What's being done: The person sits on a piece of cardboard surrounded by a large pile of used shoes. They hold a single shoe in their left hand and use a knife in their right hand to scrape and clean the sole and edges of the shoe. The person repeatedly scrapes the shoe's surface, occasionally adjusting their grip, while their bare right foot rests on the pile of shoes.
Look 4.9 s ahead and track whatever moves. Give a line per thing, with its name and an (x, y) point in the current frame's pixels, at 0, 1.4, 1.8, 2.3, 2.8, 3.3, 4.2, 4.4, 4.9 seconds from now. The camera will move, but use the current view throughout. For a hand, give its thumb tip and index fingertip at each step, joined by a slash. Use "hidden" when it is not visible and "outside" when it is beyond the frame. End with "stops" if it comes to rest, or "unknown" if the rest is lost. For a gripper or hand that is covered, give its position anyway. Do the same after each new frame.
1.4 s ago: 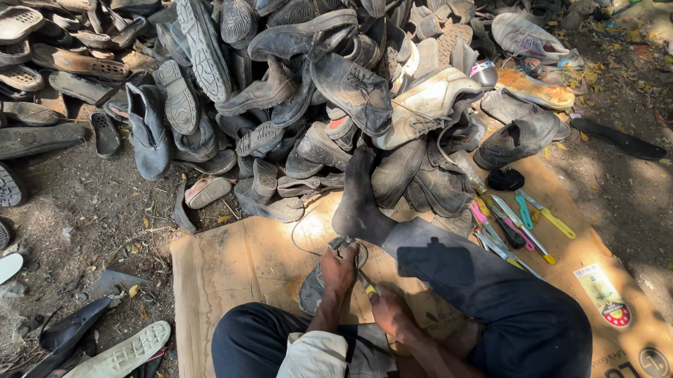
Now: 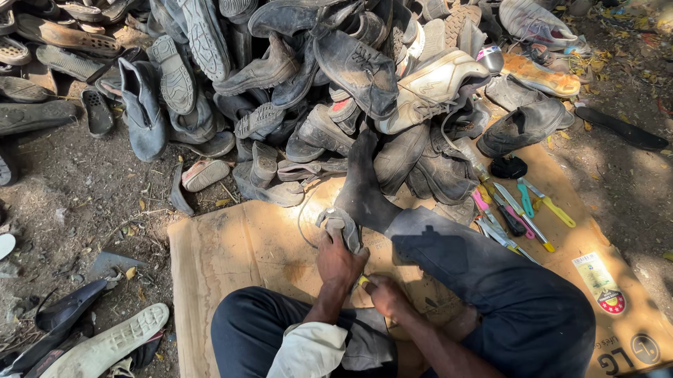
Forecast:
yellow-handled knife: (363, 280) (374, 251) (390, 275) (358, 293) (373, 278) (360, 249) (359, 247) (351, 242) (354, 254)
small worn grey shoe: (336, 231) (335, 267) (330, 263) (332, 254) (328, 258) (338, 267) stops
left hand: (366, 250)/(335, 226) (313, 256)/(319, 265) (311, 256)/(309, 268) (352, 245)/(308, 244) (328, 233)/(319, 240) (333, 242)/(321, 248) (341, 254)/(323, 250) stops
right hand: (364, 287)/(366, 283) (380, 261)/(383, 246) (393, 290)/(394, 280) (354, 304)/(351, 294) (390, 283)/(389, 271) (370, 263)/(364, 242) (367, 254)/(362, 238) (358, 252)/(351, 237) (368, 267)/(357, 250)

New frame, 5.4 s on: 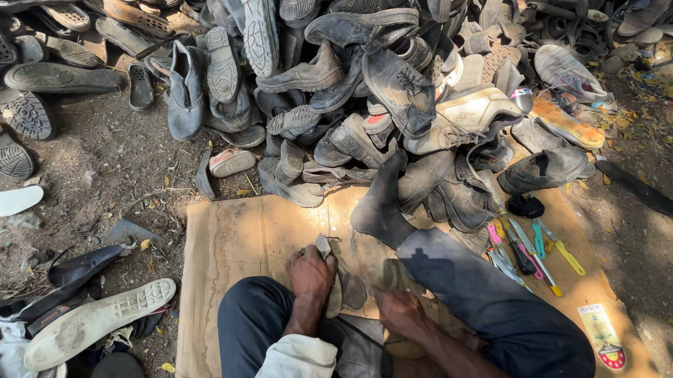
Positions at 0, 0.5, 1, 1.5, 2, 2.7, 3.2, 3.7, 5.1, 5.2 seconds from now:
yellow-handled knife: (372, 289) (409, 283) (400, 273) (406, 257) (419, 260) (397, 264) (395, 259) (390, 264) (358, 245) (364, 253)
small dusty brown sole: (387, 270) (387, 270) (387, 270) (389, 267) (362, 276) hidden hidden hidden hidden hidden
small dark grey shoe: (290, 162) (290, 162) (290, 162) (290, 162) (290, 162) (289, 164) (329, 255) (341, 261) (349, 252) (350, 249)
left hand: (333, 257)/(316, 252) (156, 271)/(157, 282) (373, 285)/(373, 289) (365, 268)/(359, 284) (341, 270)/(337, 281) (295, 188)/(284, 166) (336, 282)/(325, 267) (347, 279)/(340, 269) (356, 257)/(354, 253) (354, 256)/(352, 253)
right hand: (382, 303)/(369, 284) (414, 294)/(416, 285) (400, 289)/(411, 284) (406, 274)/(411, 269) (415, 278)/(414, 276) (396, 289)/(391, 282) (393, 277)/(396, 276) (398, 282)/(395, 281) (367, 259)/(369, 254) (373, 270)/(375, 263)

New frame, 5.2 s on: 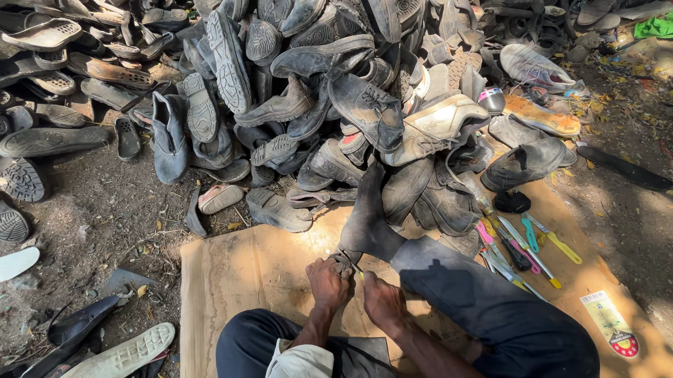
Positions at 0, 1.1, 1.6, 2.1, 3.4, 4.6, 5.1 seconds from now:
yellow-handled knife: (355, 269) (354, 277) (353, 287) (358, 309) (361, 311) (362, 282) (353, 280)
small dark grey shoe: (342, 266) (343, 266) (344, 266) (353, 267) (360, 273) (327, 267) (328, 268)
left hand: (347, 272)/(345, 270) (349, 268)/(343, 266) (350, 266)/(352, 265) (348, 256)/(355, 257) (354, 293)/(351, 286) (353, 259)/(350, 255) (339, 257)/(339, 254)
right hand: (366, 284)/(367, 277) (358, 285)/(358, 294) (356, 298)/(356, 299) (360, 321)/(366, 311) (361, 321)/(363, 322) (361, 289)/(364, 288) (355, 293)/(359, 290)

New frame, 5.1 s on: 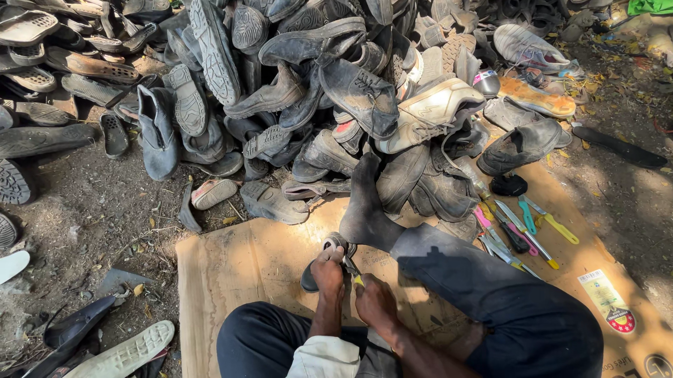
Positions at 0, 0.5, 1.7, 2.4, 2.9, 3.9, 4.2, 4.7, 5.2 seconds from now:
yellow-handled knife: (354, 273) (358, 286) (366, 263) (365, 294) (373, 290) (370, 296) (355, 277) (357, 290) (391, 305)
small dark grey shoe: (329, 261) (332, 261) (338, 248) (342, 251) (352, 255) (334, 270) (335, 268) (332, 279) (316, 269)
left hand: (340, 250)/(339, 247) (331, 249)/(332, 242) (352, 269)/(339, 268) (353, 266)/(349, 264) (362, 263)/(363, 263) (350, 272)/(345, 266) (347, 277)/(335, 275) (343, 283)/(334, 276) (331, 271)/(323, 269)
right hand: (357, 285)/(361, 283) (362, 301)/(365, 299) (366, 270)/(370, 259) (368, 305)/(371, 300) (373, 306)/(373, 305) (373, 316)/(375, 309) (363, 277)/(361, 268) (369, 293)/(370, 292) (405, 315)/(399, 301)

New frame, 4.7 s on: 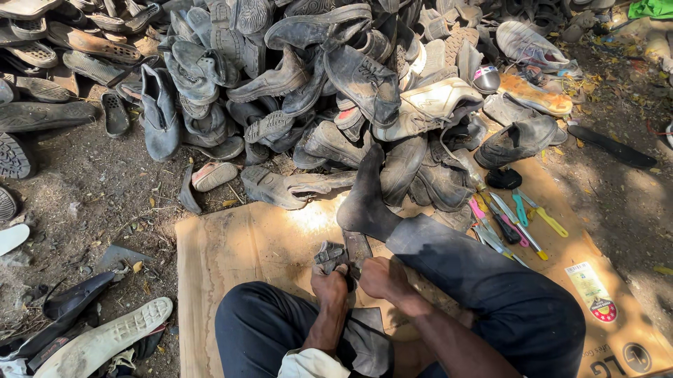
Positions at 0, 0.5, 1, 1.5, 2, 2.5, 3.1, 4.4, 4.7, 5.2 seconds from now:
yellow-handled knife: (355, 271) (389, 286) (370, 271) (372, 277) (386, 255) (387, 248) (379, 261) (384, 259) (384, 259) (376, 260)
small dark grey shoe: (331, 259) (316, 249) (331, 245) (74, 295) hidden hidden hidden hidden hidden hidden
small dark treaded sole: (357, 250) (357, 250) (357, 250) (357, 250) (357, 251) (82, 92) hidden hidden hidden hidden
dusty grey strap shoe: (272, 187) (272, 187) (272, 187) (272, 187) (272, 187) (272, 187) (255, 186) (353, 250) (338, 233) (339, 241)
left hand: (342, 264)/(334, 257) (332, 252)/(323, 250) (348, 249)/(344, 245) (221, 265)/(222, 259) (362, 260)/(353, 263) (123, 167)/(134, 163) (273, 197)/(261, 203) (349, 267)/(330, 251) (340, 252)/(321, 251) (342, 254)/(340, 249)
right hand: (368, 275)/(368, 273) (402, 295)/(397, 282) (377, 285)/(378, 279) (382, 289)/(381, 276) (395, 272)/(396, 258) (395, 266)/(393, 254) (391, 280)/(388, 269) (391, 279)/(392, 260) (392, 282)/(392, 263) (385, 276)/(388, 262)

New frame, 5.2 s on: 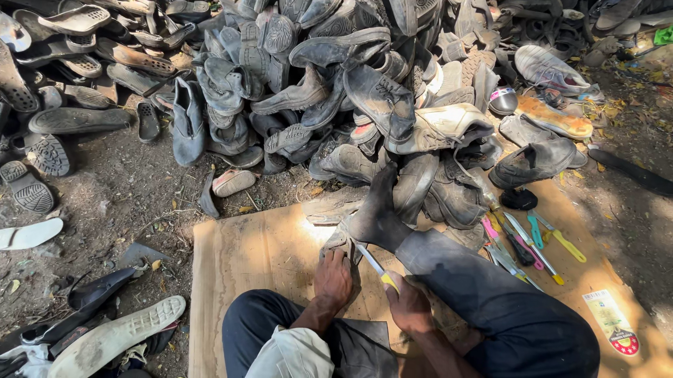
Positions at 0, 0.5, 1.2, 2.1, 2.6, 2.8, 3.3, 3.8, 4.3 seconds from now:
yellow-handled knife: (377, 269) (344, 251) (368, 273) (369, 282) (376, 299) (377, 291) (374, 306) (390, 295) (384, 298)
dusty grey strap shoe: (342, 248) (342, 242) (343, 241) (351, 245) (361, 247) (364, 246) (368, 251) (374, 256) (382, 256)
left hand: (346, 262)/(344, 257) (350, 269)/(341, 263) (345, 266)/(346, 258) (366, 264)/(366, 265) (375, 259)/(380, 261) (379, 260)/(379, 258) (378, 269)/(381, 257) (386, 279)/(387, 271) (383, 257)/(383, 257)
right hand: (386, 284)/(389, 271) (359, 262)/(360, 252) (377, 286)/(377, 289) (366, 288)/(368, 288) (377, 300)/(378, 294) (376, 295)/(376, 303) (369, 320)/(367, 326) (384, 296)/(385, 307) (379, 305)/(385, 299)

